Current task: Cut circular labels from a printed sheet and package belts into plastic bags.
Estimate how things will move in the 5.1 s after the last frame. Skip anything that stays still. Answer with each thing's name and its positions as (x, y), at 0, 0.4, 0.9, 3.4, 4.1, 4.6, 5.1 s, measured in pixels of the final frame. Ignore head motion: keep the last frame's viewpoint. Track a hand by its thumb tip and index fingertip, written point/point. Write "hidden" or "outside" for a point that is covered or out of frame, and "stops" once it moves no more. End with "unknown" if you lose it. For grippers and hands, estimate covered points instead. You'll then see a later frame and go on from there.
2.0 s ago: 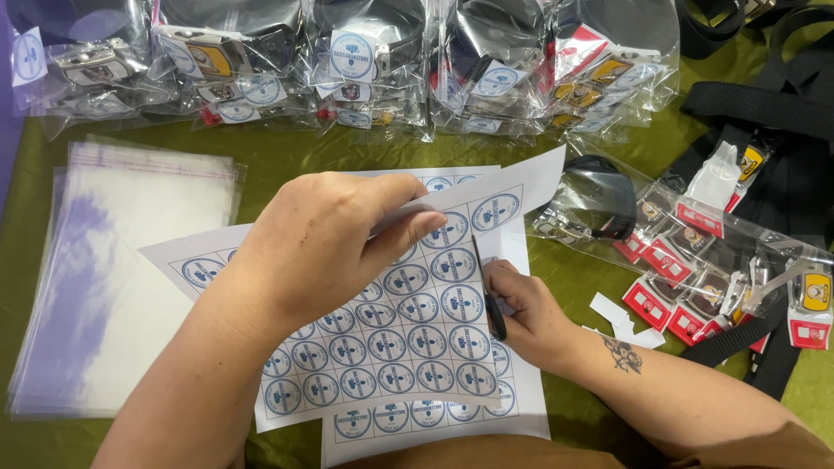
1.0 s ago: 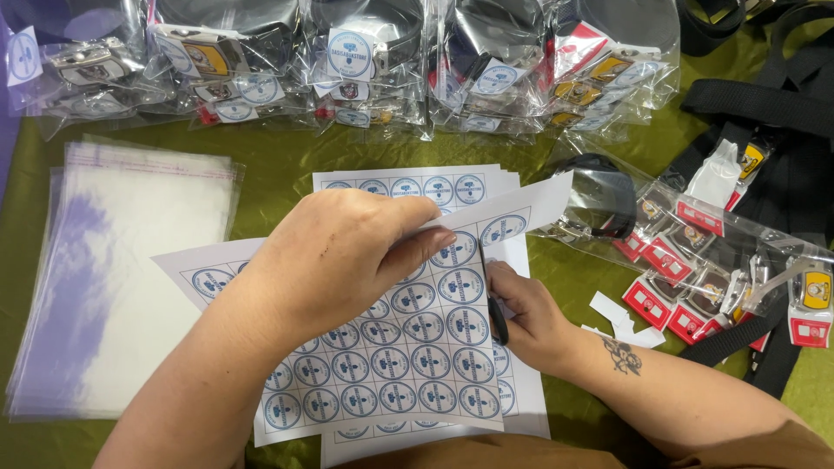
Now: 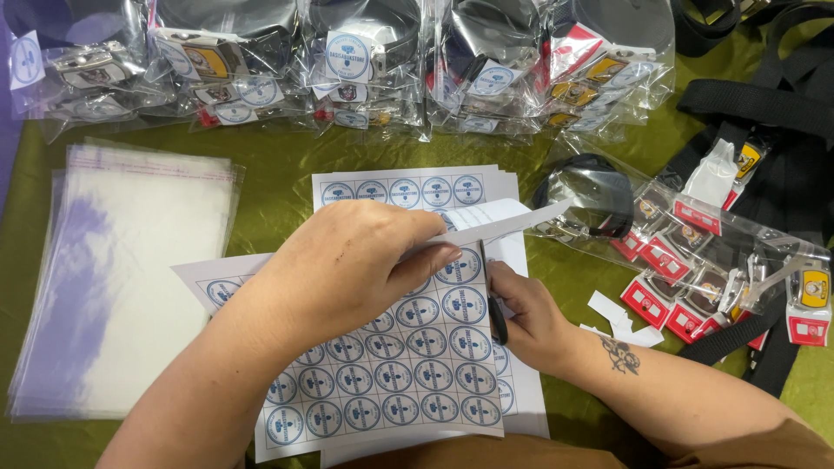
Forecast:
black-handled scissors: (493, 302) (484, 305) (485, 311) (539, 232) (568, 231) (601, 225) (638, 219)
printed sheet of round labels: (384, 339) (383, 346) (387, 350) (360, 335) (370, 334) (381, 283) (378, 249)
strip of five round labels: hidden hidden hidden (452, 211) (493, 204) (512, 209) (538, 184)
left hand: (448, 253)/(427, 251) (449, 256)/(497, 241) (460, 273)/(511, 243) unknown
right hand: (473, 306)/(466, 297) (468, 305)/(488, 316) (474, 313)/(482, 316) (488, 237)/(510, 230) (525, 218)/(553, 214) (546, 217)/(573, 211) (574, 208)/(602, 203)

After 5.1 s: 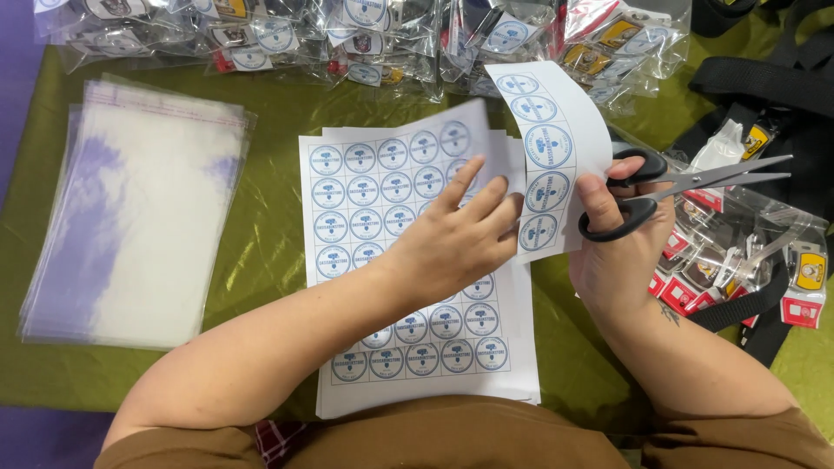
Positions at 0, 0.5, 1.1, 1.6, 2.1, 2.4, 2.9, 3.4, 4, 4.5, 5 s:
black-handled scissors: (652, 193) (632, 195) (582, 210) (586, 201) (583, 209) (538, 250) (508, 263) (512, 267) (511, 267) (512, 266) (509, 254)
printed sheet of round labels: (391, 215) (401, 242) (430, 285) stops
strip of five round labels: (554, 156) (543, 180) (492, 193) (439, 166) (442, 189) (419, 160) (392, 183) (412, 192) stops
left hand: (484, 228)/(498, 231) (313, 142)/(306, 126) (473, 153)/(489, 198) (508, 207)/(512, 210) (512, 199)/(505, 229) (482, 174)/(487, 184) (486, 204)/(477, 183) (494, 213)/(480, 187) (497, 218)/(483, 190) (501, 214)/(487, 187) (496, 217)/(485, 198)
right hand: (589, 180)/(617, 177) (570, 179)/(598, 179) (533, 207)/(563, 198) (534, 199)/(560, 189) (539, 204)/(560, 197) (515, 284)/(484, 228) (480, 317)/(457, 254) (488, 292)/(473, 256) (483, 288)/(482, 265) (483, 288)/(481, 266) (479, 278)/(473, 260)

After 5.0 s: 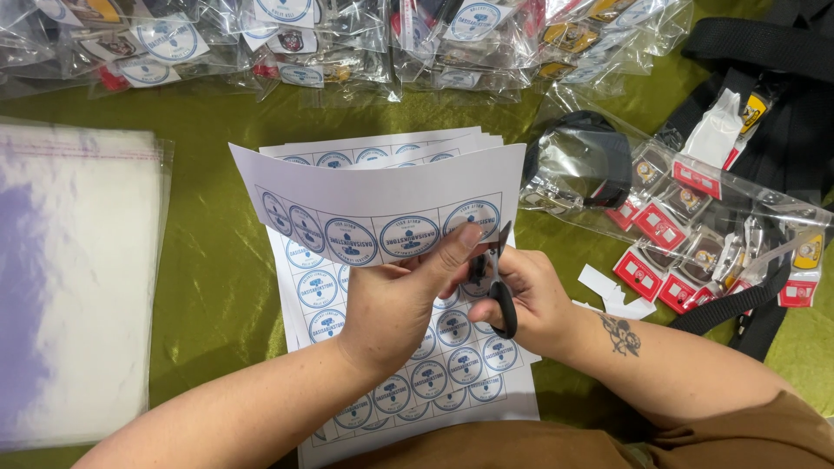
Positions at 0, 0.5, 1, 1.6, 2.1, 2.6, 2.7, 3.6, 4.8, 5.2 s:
black-handled scissors: (495, 280) (494, 275) (493, 271) (493, 270) (502, 271) (495, 261) (496, 259) (444, 276) (458, 314) (461, 312)
strip of five round labels: (378, 214) (376, 212) (377, 212) (375, 213) (391, 212) (383, 212) (389, 207) (345, 227) (389, 177) (400, 184)
left hand: (476, 238)/(461, 209) (477, 238)/(453, 201) (476, 235)/(452, 194) (477, 239)/(453, 202) (488, 241)/(472, 215) (485, 236)/(470, 219) (482, 231)/(470, 216) (424, 247)/(409, 228) (404, 249)/(377, 262) (415, 253)/(377, 274)
right hand: (463, 317)/(455, 284) (458, 308)/(455, 288) (452, 302)/(454, 290) (457, 300)/(460, 295) (464, 299)/(467, 288) (461, 283)/(465, 284) (459, 284)/(462, 280) (408, 286)/(418, 301) (448, 362)/(441, 343) (453, 358)/(443, 339)

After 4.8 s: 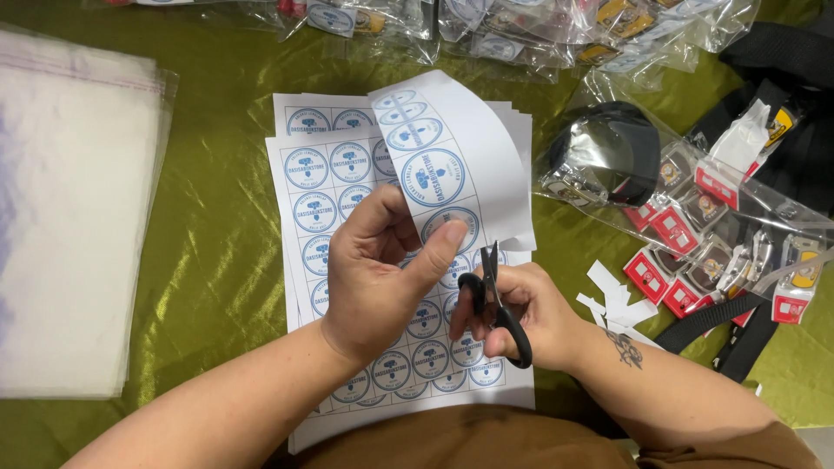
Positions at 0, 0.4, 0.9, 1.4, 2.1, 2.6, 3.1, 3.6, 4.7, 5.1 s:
black-handled scissors: (494, 302) (496, 301) (498, 298) (495, 294) (490, 292) (483, 292) (482, 290) (478, 293) (482, 292) (486, 293)
strip of five round labels: (450, 154) (459, 162) (465, 161) (463, 158) (454, 152) (436, 159) (435, 158) (413, 141) (427, 152) (445, 154)
left hand: (455, 231)/(425, 241) (464, 237)/(423, 254) (469, 241)/(437, 251) (468, 239)/(446, 237) (456, 235)/(429, 239) (440, 218)/(407, 238) (439, 216)/(404, 237) (411, 205)/(422, 179) (434, 211)/(436, 180) (447, 217)/(451, 194)
right hand: (489, 350)/(467, 329) (493, 347)/(469, 325) (498, 343)/(469, 325) (491, 332)/(466, 327) (478, 328)/(472, 324) (469, 330)/(468, 326) (465, 326)/(469, 323) (457, 329)/(469, 321) (464, 332)/(468, 318) (470, 335)/(471, 318)

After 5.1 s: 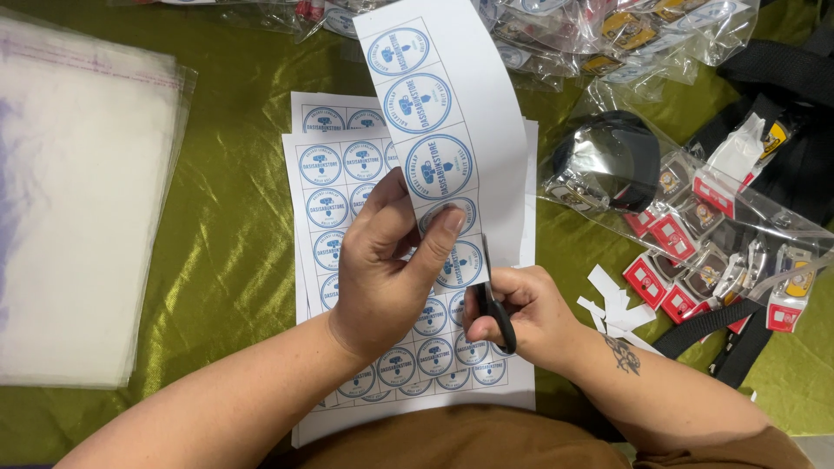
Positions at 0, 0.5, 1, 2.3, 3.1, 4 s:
strip of five round labels: (453, 156) (450, 156) (463, 170) (439, 164) (442, 177) (453, 182)
left hand: (454, 217)/(458, 195) (454, 216)/(457, 185) (463, 225)/(463, 220) (430, 204)/(425, 167) (443, 211)/(439, 181) (462, 223)/(451, 187)
right hand: (473, 334)/(473, 319) (467, 324)/(474, 318) (476, 329)/(469, 323) (463, 329)/(474, 324) (469, 327)/(477, 314) (469, 331)/(499, 313)

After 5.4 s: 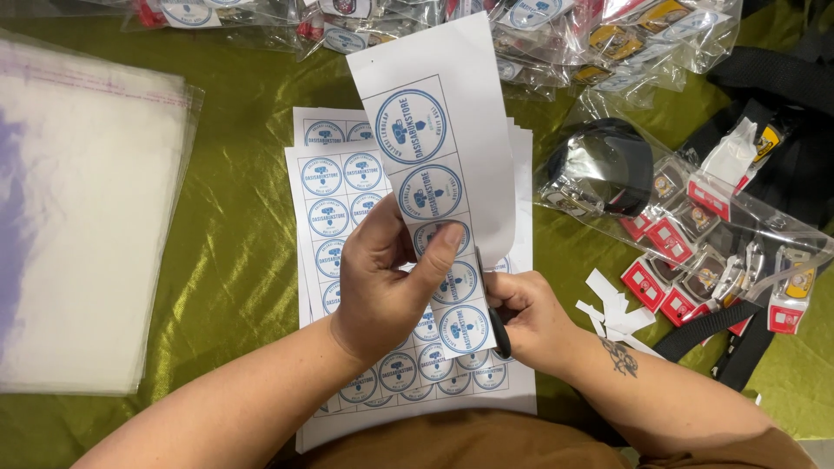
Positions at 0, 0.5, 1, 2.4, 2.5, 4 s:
strip of five round labels: (450, 208) (446, 208) (458, 215) (467, 235) (471, 245) (471, 255)
left hand: (452, 235)/(448, 204) (452, 228)/(447, 199) (459, 238)/(453, 216) (449, 229)/(423, 253) (453, 232)/(428, 254) (456, 236)/(433, 253)

